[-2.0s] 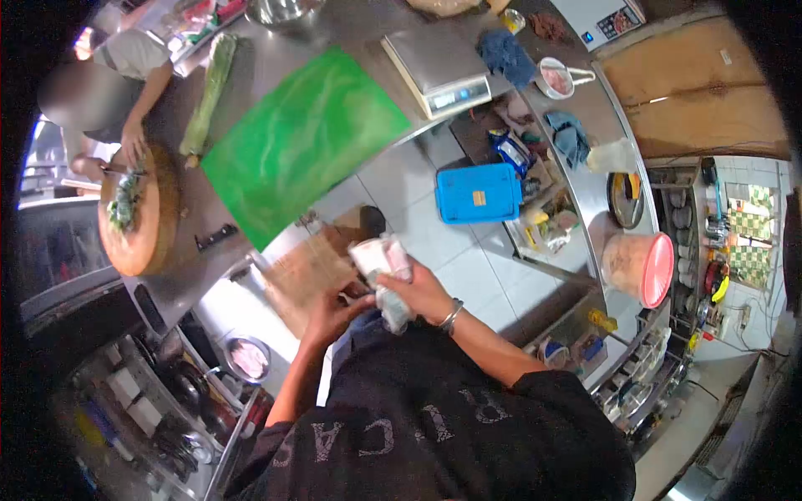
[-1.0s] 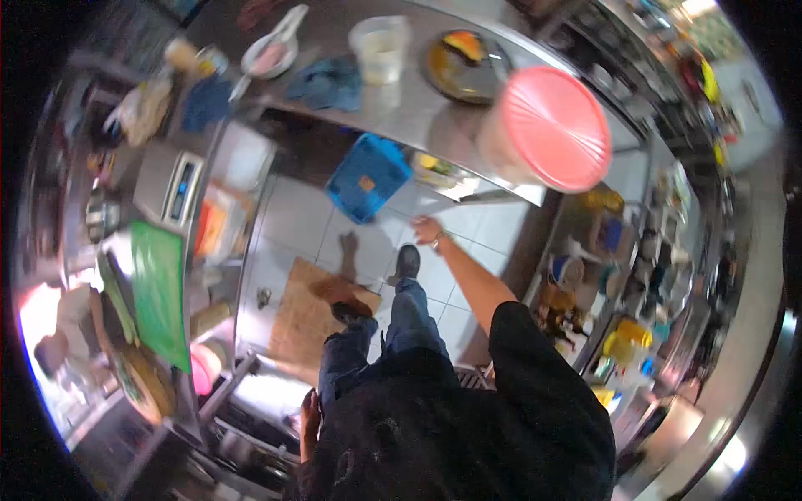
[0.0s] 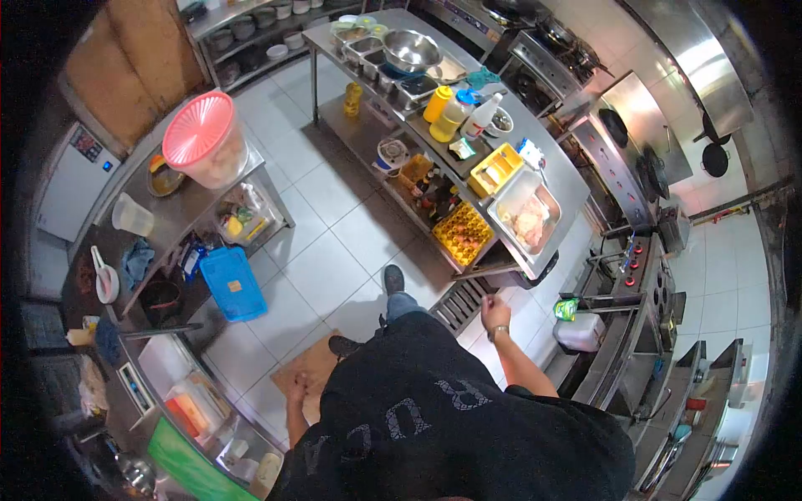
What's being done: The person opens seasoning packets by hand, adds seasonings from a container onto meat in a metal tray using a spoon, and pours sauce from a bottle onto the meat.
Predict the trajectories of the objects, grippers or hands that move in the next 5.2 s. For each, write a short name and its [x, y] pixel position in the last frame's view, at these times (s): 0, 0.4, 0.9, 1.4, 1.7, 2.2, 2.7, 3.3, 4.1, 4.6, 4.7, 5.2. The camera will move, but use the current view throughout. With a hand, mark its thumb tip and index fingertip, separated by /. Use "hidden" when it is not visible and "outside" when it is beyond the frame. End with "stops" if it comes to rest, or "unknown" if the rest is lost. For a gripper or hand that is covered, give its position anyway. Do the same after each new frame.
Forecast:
blue and white salt packet: [531, 154] [531, 154] [527, 148] [499, 169] [469, 191] [369, 267] [359, 291] [363, 297] [361, 321] [356, 309] [351, 296] [355, 327]
left hand: [304, 373]/[302, 371] [340, 392]/[337, 391] [398, 357]/[384, 361] [403, 304]/[381, 305] [448, 209]/[413, 196] [378, 280]/[359, 256] [357, 305]/[352, 284] [361, 315]/[357, 290] [355, 340]/[349, 310] [355, 321]/[337, 302] [350, 316]/[338, 299] [333, 368]/[335, 316]
right hand: [487, 298]/[489, 301] [548, 184]/[553, 189] [520, 153]/[528, 147] [514, 119]/[515, 123] [503, 113]/[490, 106] [397, 253]/[375, 247] [373, 282]/[363, 283] [378, 291]/[367, 284] [380, 311]/[373, 312] [409, 332]/[401, 329] [423, 343]/[411, 341] [412, 295]/[410, 276]

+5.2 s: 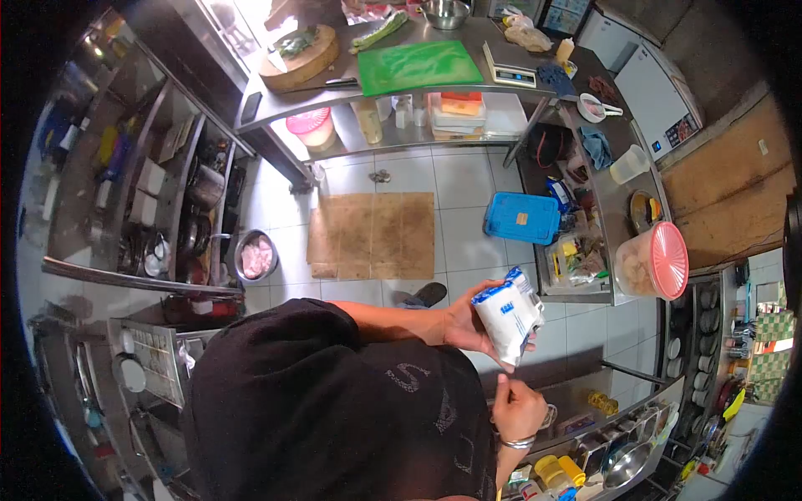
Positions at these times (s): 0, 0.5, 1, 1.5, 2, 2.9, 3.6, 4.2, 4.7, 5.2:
blue and white salt packet: [508, 317] [534, 337] [523, 353] [522, 345] [539, 343] [550, 426] outside outside outside outside
left hand: [504, 279]/[537, 311] [524, 324]/[544, 331] [520, 350]/[546, 332] [531, 342]/[526, 326] [549, 317]/[550, 320] [571, 412]/[565, 413] outside outside outside outside
right hand: [501, 379]/[512, 386] [539, 370]/[545, 360] [511, 366]/[540, 362] [541, 355]/[547, 361] [551, 361]/[550, 369] [531, 441]/[532, 448] outside outside outside outside

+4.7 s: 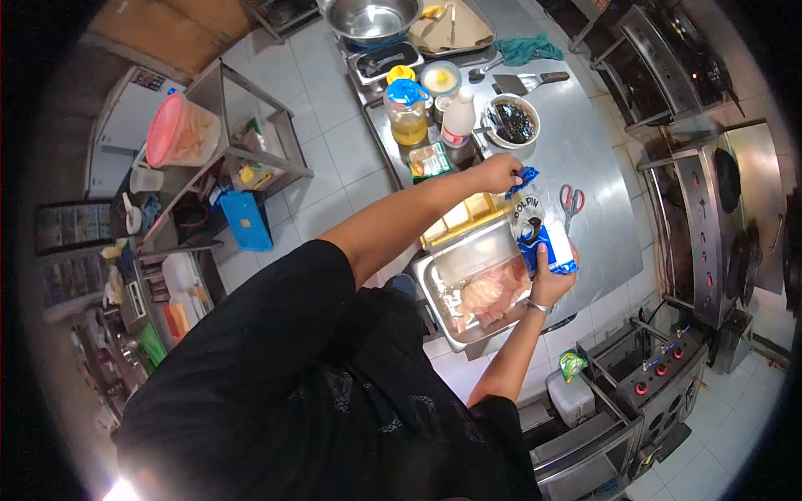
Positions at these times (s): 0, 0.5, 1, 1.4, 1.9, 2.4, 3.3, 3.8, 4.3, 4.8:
blue and white salt packet: [540, 225] [535, 219] [535, 216] [531, 211] [530, 210] [531, 213] [535, 215] [538, 233] [565, 260] [541, 271]
left hand: [522, 184]/[518, 180] [513, 181]/[512, 180] [510, 177]/[509, 168] [504, 178]/[504, 174] [502, 176]/[507, 169] [504, 179]/[507, 169] [506, 175]/[511, 168] [522, 185]/[526, 178] [569, 204]/[578, 199] [592, 245]/[612, 240]
right hand: [543, 245]/[566, 240] [539, 238]/[566, 231] [538, 233]/[565, 226] [536, 227]/[562, 219] [537, 226]/[561, 218] [538, 227]/[562, 219] [542, 232]/[566, 225] [546, 253]/[567, 252] [571, 286]/[578, 280] [565, 290]/[552, 257]

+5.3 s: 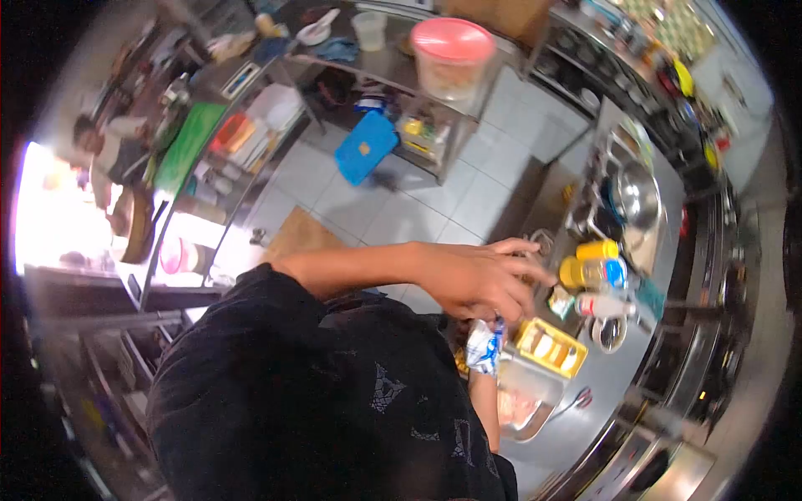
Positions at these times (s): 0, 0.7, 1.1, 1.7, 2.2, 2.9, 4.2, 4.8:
blue and white salt packet: [485, 344] [228, 168] [229, 202] [245, 208] [250, 209] [260, 239] [273, 254] [267, 243]
left hand: [493, 319]/[509, 326] [232, 185]/[225, 180] [222, 199]/[216, 191] [234, 205]/[239, 208] [239, 209]/[226, 200] [256, 224]/[260, 220] [269, 245]/[269, 234] [258, 246]/[276, 227]
right hand: [506, 315]/[478, 304] [278, 185]/[288, 161] [248, 188]/[246, 182] [260, 180]/[258, 180] [271, 209]/[276, 208] [267, 241]/[262, 221] [273, 232]/[282, 237] [280, 205]/[273, 202]

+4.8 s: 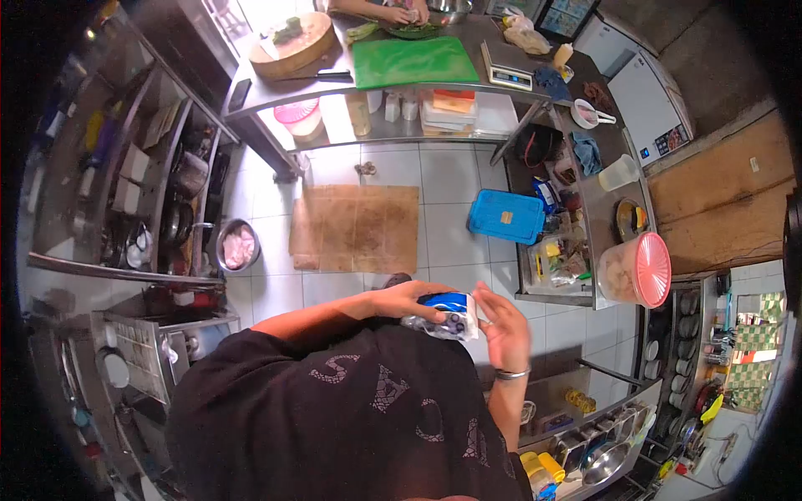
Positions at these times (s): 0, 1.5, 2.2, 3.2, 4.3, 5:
blue and white salt packet: [445, 316] [438, 245] [491, 230] [574, 246] hidden hidden
blue plastic box lid: [508, 217] [508, 217] [508, 217] [508, 217] [551, 237] [547, 243]
left hand: [443, 321]/[456, 297] [438, 236]/[429, 238] [474, 226]/[470, 203] [455, 263]/[428, 248] [455, 262]/[432, 243] [457, 259]/[438, 237]
right hand: [491, 312]/[486, 297] [459, 262]/[459, 263] [498, 240]/[500, 233] [575, 244]/[571, 240] [573, 264]/[567, 263] [529, 251]/[542, 245]

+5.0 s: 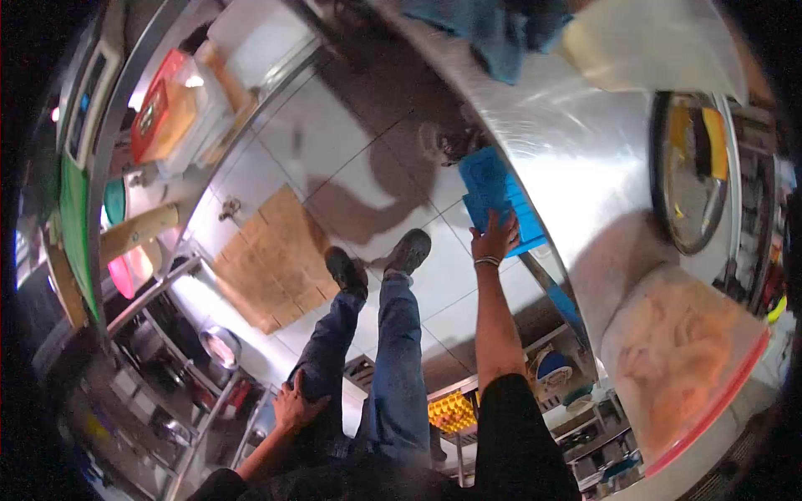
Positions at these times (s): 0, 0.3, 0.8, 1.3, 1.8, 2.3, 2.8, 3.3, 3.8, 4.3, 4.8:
left hand: [329, 402]/[296, 373] [321, 400]/[287, 363] [289, 394]/[273, 359] [283, 395]/[270, 359] [233, 354]/[232, 344] [318, 353]/[318, 332] [421, 455]/[431, 437] [452, 452]/[462, 435] [508, 480]/[518, 469] [495, 500]/[497, 488] outside
right hand: [473, 231]/[492, 210] [495, 237]/[513, 224] [508, 235]/[531, 237] [492, 254]/[526, 261] [364, 465]/[348, 457] outside outside outside outside outside outside

